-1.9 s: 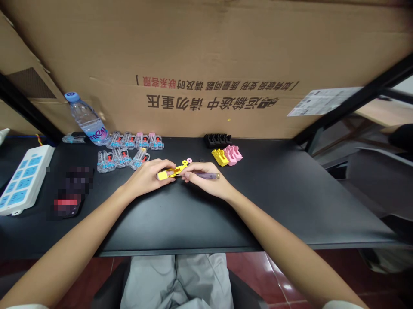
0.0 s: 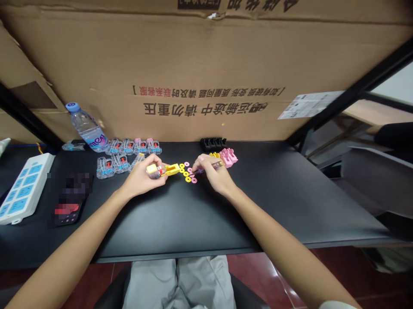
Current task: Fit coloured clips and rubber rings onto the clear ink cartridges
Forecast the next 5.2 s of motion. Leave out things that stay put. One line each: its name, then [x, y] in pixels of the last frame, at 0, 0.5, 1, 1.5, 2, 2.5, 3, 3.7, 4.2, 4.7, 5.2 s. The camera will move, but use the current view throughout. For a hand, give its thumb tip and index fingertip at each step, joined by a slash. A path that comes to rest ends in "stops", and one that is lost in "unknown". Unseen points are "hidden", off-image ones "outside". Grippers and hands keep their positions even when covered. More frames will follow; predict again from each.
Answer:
clear cartridge with yellow cap: [155, 171] [167, 164] [172, 168] [161, 160] [160, 174] [161, 174] [158, 172] [157, 167] [156, 165] [157, 166] [154, 163]
yellow plastic clip: [172, 170] [180, 175] [181, 186] [195, 169] [209, 160] [211, 159] stops
dark purple screwdriver: [210, 167] [191, 178] [195, 180] [207, 167] [220, 155] [223, 159] [258, 142] [250, 154] [238, 156] stops
left hand: [167, 177]/[161, 169] [174, 171]/[173, 164] [176, 176]/[175, 171] [165, 166]/[164, 150] [164, 172]/[166, 165] [166, 174]/[165, 177] [165, 179]/[165, 178] [164, 170]/[164, 169] [159, 176]/[158, 170] [161, 172]/[161, 167] [167, 179]/[170, 175]
right hand: [196, 156]/[193, 171] [179, 178]/[179, 176] [181, 178]/[186, 184] [198, 166]/[202, 173] [216, 157]/[218, 160] [211, 162]/[211, 156] [245, 138]/[239, 137] [242, 159]/[240, 150] [240, 159]/[237, 151] [247, 149]/[245, 147] [209, 163]/[203, 161]

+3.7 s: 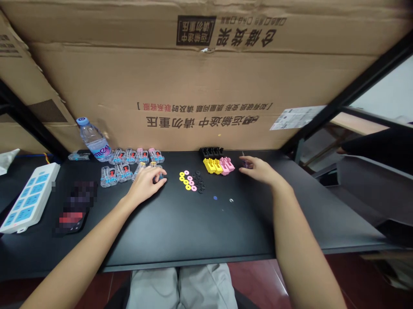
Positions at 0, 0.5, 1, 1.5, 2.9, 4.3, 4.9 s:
dark purple screwdriver: [247, 163] [235, 164] stops
left hand: [165, 178]/[165, 177] [160, 185]/[159, 178] [162, 180]/[162, 175] [168, 187]/[171, 183] [178, 210]/[180, 187] [179, 218]/[174, 189] [179, 219]/[174, 189]
right hand: [239, 168]/[238, 159] [237, 167]/[234, 160] [243, 158]/[241, 156] [207, 172]/[202, 170] [203, 193]/[198, 174] [197, 217]/[187, 204] [195, 209]/[187, 195]

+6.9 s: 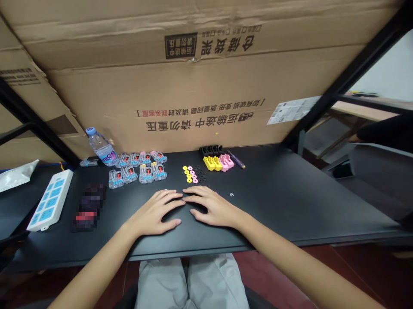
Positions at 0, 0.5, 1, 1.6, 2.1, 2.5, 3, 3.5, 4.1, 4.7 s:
yellow plastic clip: [208, 163] [208, 163] [207, 163] [194, 170] [178, 187] [179, 189] [178, 187] [178, 188] [179, 189] [178, 185]
left hand: [178, 221]/[186, 203] [165, 174]/[164, 163] [170, 182]/[170, 176] [174, 182]/[174, 169] [179, 197]/[180, 179] [181, 201]/[181, 181] [179, 199]/[181, 179] [180, 199]/[180, 181] [182, 202]/[182, 181] [183, 197]/[181, 177]
right hand: [193, 211]/[182, 201] [192, 211]/[183, 203] [208, 158]/[210, 161] [195, 167]/[196, 172] [191, 177]/[188, 179] [189, 183]/[186, 184] [188, 185]/[185, 187] [180, 182]/[177, 183] [179, 185]/[180, 182] [187, 182]/[181, 177]

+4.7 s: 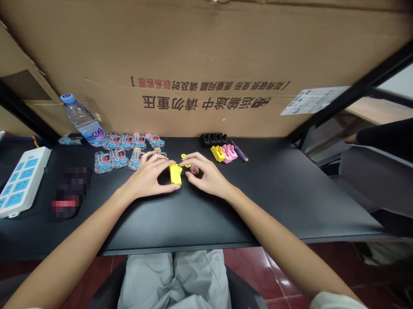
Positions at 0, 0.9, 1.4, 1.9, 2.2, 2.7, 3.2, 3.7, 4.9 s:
clear cartridge with yellow cap: [159, 154] [159, 154] [159, 154] [159, 154] [159, 154] [159, 154] [159, 154] [159, 154] [167, 172]
yellow plastic clip: [176, 174] [174, 174] [173, 173] [173, 173] [172, 173] [174, 173] [174, 173] [174, 174] [193, 169]
yellow ring: [188, 166] [187, 165] [184, 175] [178, 175] hidden hidden hidden hidden hidden
left hand: [179, 188]/[179, 165] [177, 185]/[176, 165] [177, 184]/[176, 164] [176, 183]/[177, 164] [176, 183]/[177, 164] [177, 183]/[178, 164] [176, 183]/[178, 164] [171, 182]/[181, 161] [173, 181]/[174, 158]
right hand: [185, 172]/[180, 166] [188, 166]/[183, 167] [184, 175]/[180, 176] [177, 175]/[175, 174] [175, 176]/[175, 175] [175, 178]/[182, 169] [175, 176]/[180, 170] [175, 174]/[176, 170] [185, 172]/[180, 163]

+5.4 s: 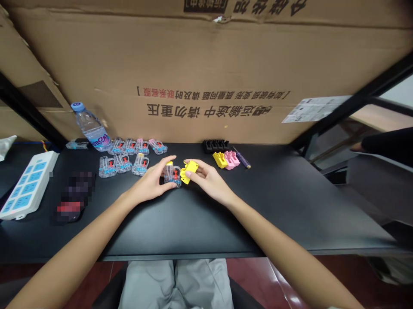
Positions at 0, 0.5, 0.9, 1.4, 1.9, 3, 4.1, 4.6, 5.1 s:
left hand: [175, 184]/[177, 157] [178, 185]/[178, 157] [176, 185]/[177, 155] [175, 184]/[177, 155] [175, 186]/[179, 158] [177, 183]/[173, 156] [178, 180]/[182, 166] [176, 178]/[181, 168] [180, 180]/[178, 169]
right hand: [184, 172]/[182, 162] [180, 179]/[181, 170] [178, 180]/[179, 171] [176, 182]/[180, 173] [178, 182]/[181, 173] [181, 177]/[185, 168] [184, 187]/[180, 176] [187, 187]/[187, 174] [182, 177]/[184, 169]

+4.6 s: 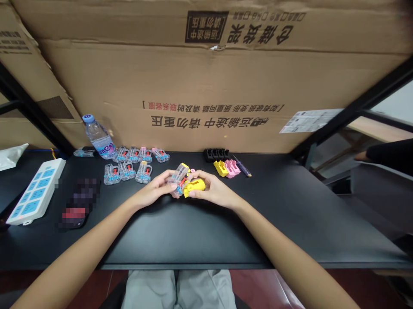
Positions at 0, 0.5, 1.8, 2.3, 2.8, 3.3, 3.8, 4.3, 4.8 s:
clear cartridge with yellow cap: [179, 179] [179, 178] [180, 179] [179, 177] [181, 168] [178, 167] [178, 169] [179, 169] [173, 165]
yellow plastic clip: [194, 186] [192, 180] [189, 183] [190, 182] [190, 174] [191, 169] [190, 170] [191, 172] [181, 171]
left hand: [179, 186]/[183, 177] [182, 189]/[180, 177] [180, 189]/[182, 175] [180, 188]/[182, 170] [174, 174]/[180, 173] [179, 179]/[174, 184] [179, 178]/[172, 188] [178, 178]/[171, 189] [177, 174]/[173, 186]
right hand: [189, 195]/[189, 182] [185, 185]/[186, 177] [181, 187]/[183, 178] [182, 186]/[185, 173] [186, 180]/[184, 175] [190, 173]/[192, 183] [192, 171]/[193, 186] [193, 171]/[194, 186] [187, 182]/[187, 169]

